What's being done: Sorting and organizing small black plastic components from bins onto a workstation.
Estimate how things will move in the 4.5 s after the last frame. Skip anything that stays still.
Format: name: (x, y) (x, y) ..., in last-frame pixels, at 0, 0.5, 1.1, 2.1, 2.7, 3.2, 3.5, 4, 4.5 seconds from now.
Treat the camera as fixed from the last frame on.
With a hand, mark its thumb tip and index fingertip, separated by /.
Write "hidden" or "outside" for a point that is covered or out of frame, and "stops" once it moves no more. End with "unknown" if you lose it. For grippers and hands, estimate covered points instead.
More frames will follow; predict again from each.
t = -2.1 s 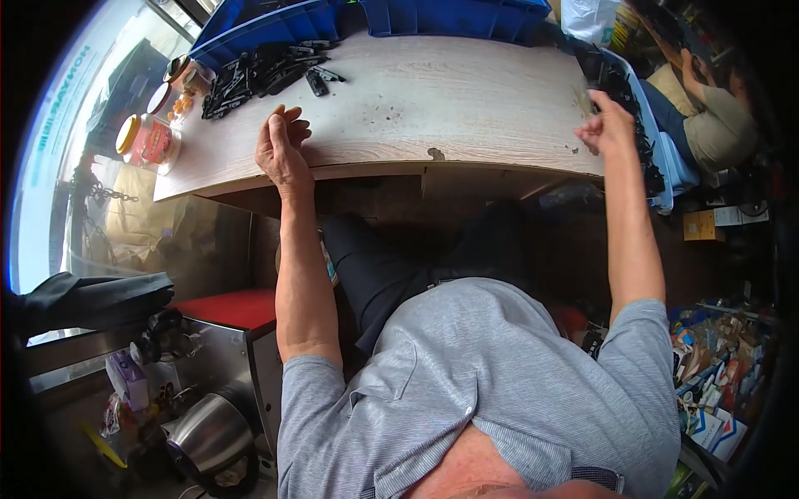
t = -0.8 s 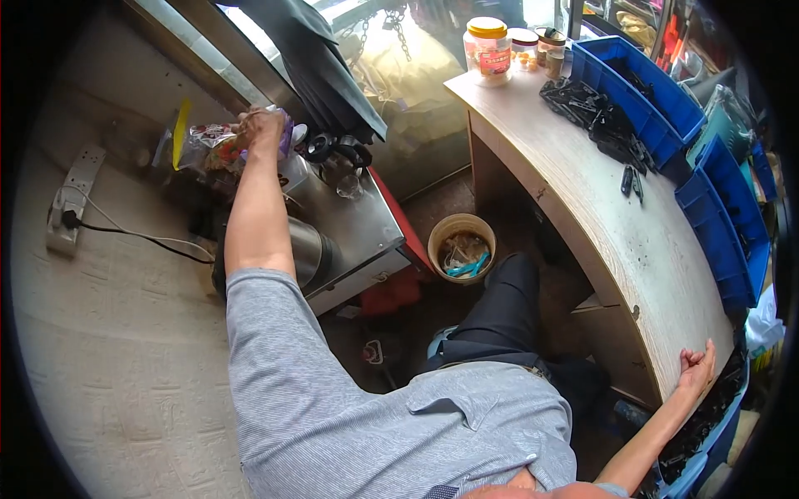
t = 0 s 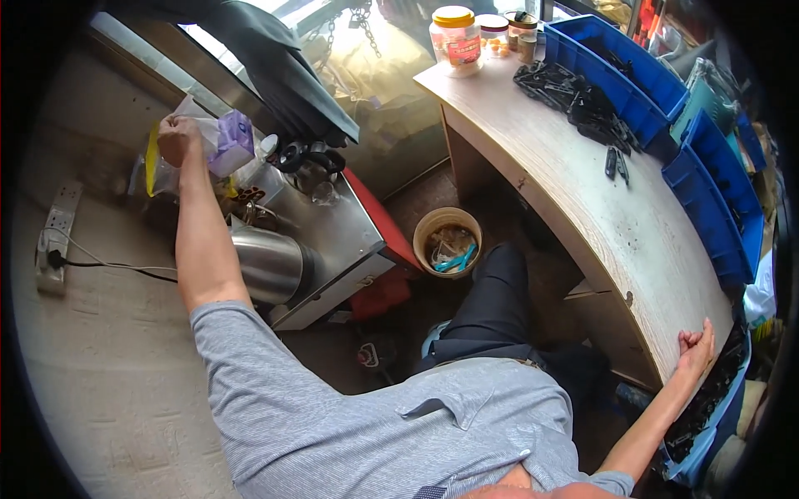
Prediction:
white paper tissue: (197, 121) (191, 144) (204, 108) (615, 252) (555, 172) (611, 254) (622, 351) (565, 183) (636, 312)
left hand: (173, 121)/(176, 117) (168, 140)/(169, 137) (198, 111)/(201, 111) (635, 316)/(643, 288) (573, 205)/(582, 194) (624, 302)/(633, 281) (612, 350)/(630, 351) (578, 197)/(574, 166) (633, 320)/(644, 313)

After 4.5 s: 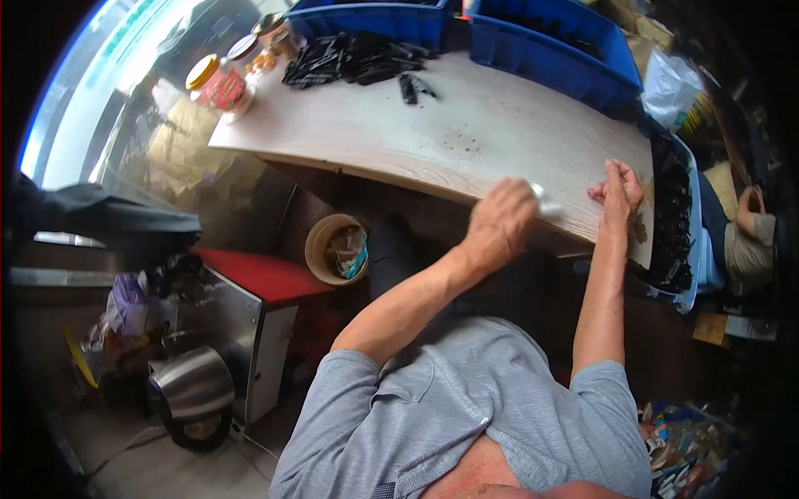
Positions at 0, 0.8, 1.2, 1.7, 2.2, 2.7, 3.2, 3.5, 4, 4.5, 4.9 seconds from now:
white paper tissue: (541, 198) (331, 261) (327, 254) (363, 239) (363, 239) (363, 239) (363, 239) (363, 239) hidden hidden hidden
light blue plastic stool: (382, 334) (382, 334) (382, 334) (382, 334) (388, 319) (389, 325) hidden hidden hidden hidden hidden
left hand: (530, 214)/(537, 200) (322, 253)/(313, 244) (309, 237)/(320, 237) (347, 267)/(345, 266) (388, 338)/(390, 337) (383, 347)/(382, 349) (375, 312)/(375, 313) (363, 303)/(365, 303) (443, 150)/(447, 129) (550, 38)/(529, 20) (588, 71)/(553, 51)
right hand: (609, 161)/(609, 161) (617, 159)/(616, 162) (620, 158)/(619, 162) (624, 161)/(624, 166) (633, 165)/(632, 169) (626, 179)/(626, 181) (610, 171)/(611, 173) (607, 166)/(606, 169) (625, 140)/(621, 147) (651, 107)/(645, 113) (643, 105)/(631, 117)

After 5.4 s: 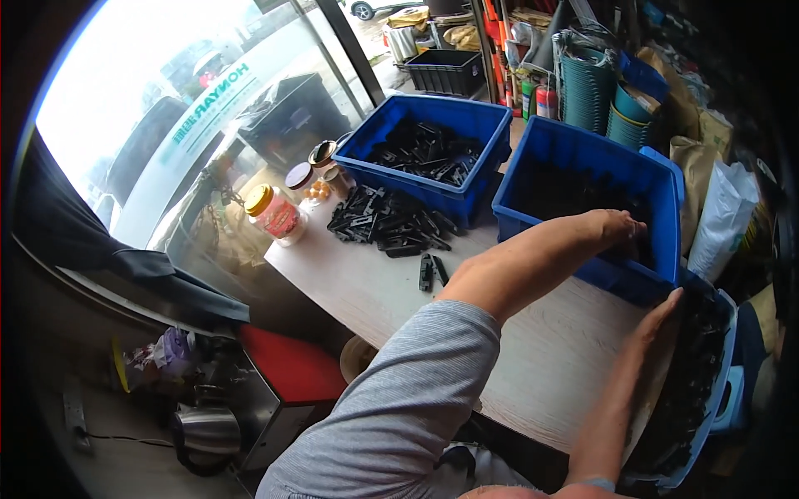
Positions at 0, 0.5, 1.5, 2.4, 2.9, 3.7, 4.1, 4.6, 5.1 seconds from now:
handful of black plastic parts: hidden hidden hidden hidden (622, 222) (616, 161) (580, 194) (541, 282) (551, 304)
left hand: (635, 273)/(643, 231) (631, 268)/(640, 228) (615, 260)/(631, 237) (608, 256)/(627, 230) (604, 228)/(630, 210) (604, 177)/(613, 139) (576, 204)/(582, 156) (533, 289)/(546, 245) (555, 317)/(565, 277)

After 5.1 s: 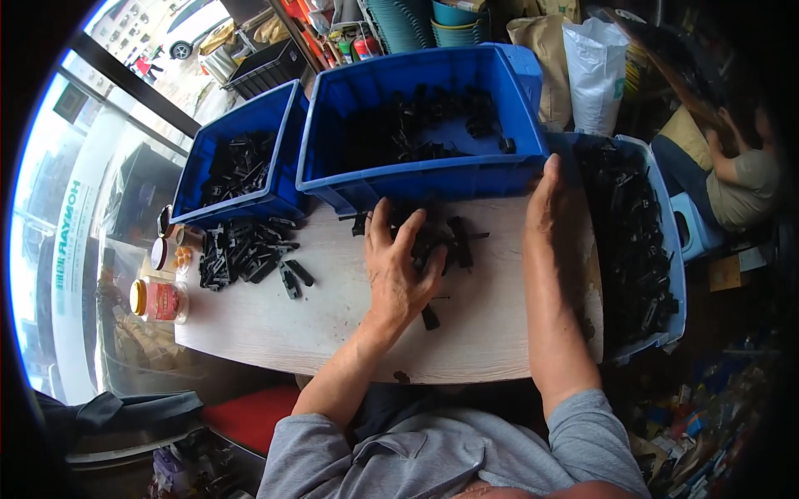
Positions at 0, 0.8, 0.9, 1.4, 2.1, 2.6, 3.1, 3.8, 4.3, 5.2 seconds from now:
handful of black plastic parts: hidden hidden hidden hidden (418, 115) (414, 78) (401, 116) (416, 236) (429, 237) hidden
left hand: (436, 253)/(420, 210) (417, 112)/(378, 84) (432, 121)/(397, 91) (435, 144)/(439, 96) (420, 127)/(428, 106) (426, 94)/(426, 70) (420, 125)/(413, 85) (446, 264)/(438, 220) (440, 222)/(431, 192) (474, 144)/(474, 108)
right hand: (559, 154)/(551, 158) (550, 157)/(537, 160) (557, 157)/(544, 159) (551, 159)/(538, 166) (553, 159)/(540, 161) (552, 156)/(537, 162) (556, 153)/(558, 146) (554, 154)/(546, 159) (549, 159)/(540, 156) (537, 161)/(521, 177)

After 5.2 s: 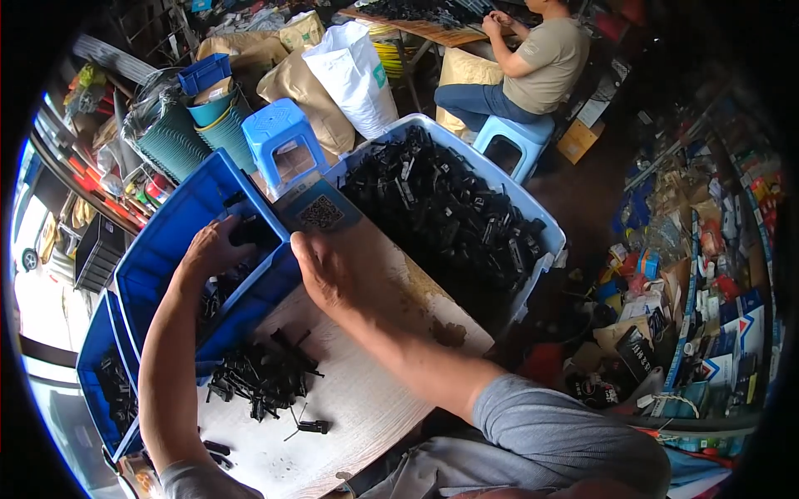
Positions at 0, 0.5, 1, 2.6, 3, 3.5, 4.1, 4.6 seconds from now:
handful of black plastic parts: (253, 233) (256, 237) (240, 230) (245, 389) (245, 389) hidden hidden hidden
left hand: (254, 252)/(239, 215) (252, 259)/(250, 214) (247, 252)/(253, 214) (258, 387)/(218, 370) (209, 295)/(189, 265) (234, 232)/(233, 218) (204, 278)/(184, 275) (275, 256)/(258, 226)
right hand: (293, 243)/(300, 257) (299, 233)/(301, 253) (308, 221)/(312, 231) (300, 226)/(310, 215) (299, 227)/(312, 217) (298, 229)/(307, 228) (312, 224)/(317, 210) (310, 221)/(316, 223)

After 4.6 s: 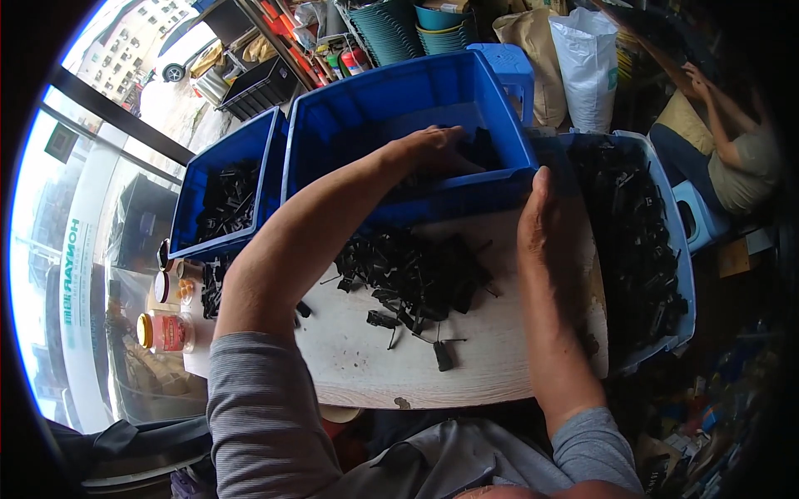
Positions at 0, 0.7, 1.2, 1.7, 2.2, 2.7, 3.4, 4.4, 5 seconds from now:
handful of black plastic parts: hidden (460, 154) (460, 149) (437, 122) (343, 134) (346, 249) (364, 266) (364, 266) hidden
left hand: (483, 175)/(476, 139) (467, 178)/(467, 154) (488, 167)/(481, 156) (456, 136)/(447, 114) (378, 141)/(366, 113) (382, 262)/(364, 238) (377, 290)/(356, 262) (451, 192)/(481, 164) (493, 164)/(490, 138)
right hand: (550, 168)/(540, 172) (551, 168)/(542, 166) (569, 176)/(565, 167) (552, 164)/(554, 166) (551, 161)/(551, 154) (553, 168)/(555, 157) (548, 166)/(551, 161) (560, 170)/(558, 173) (543, 168)/(544, 166)

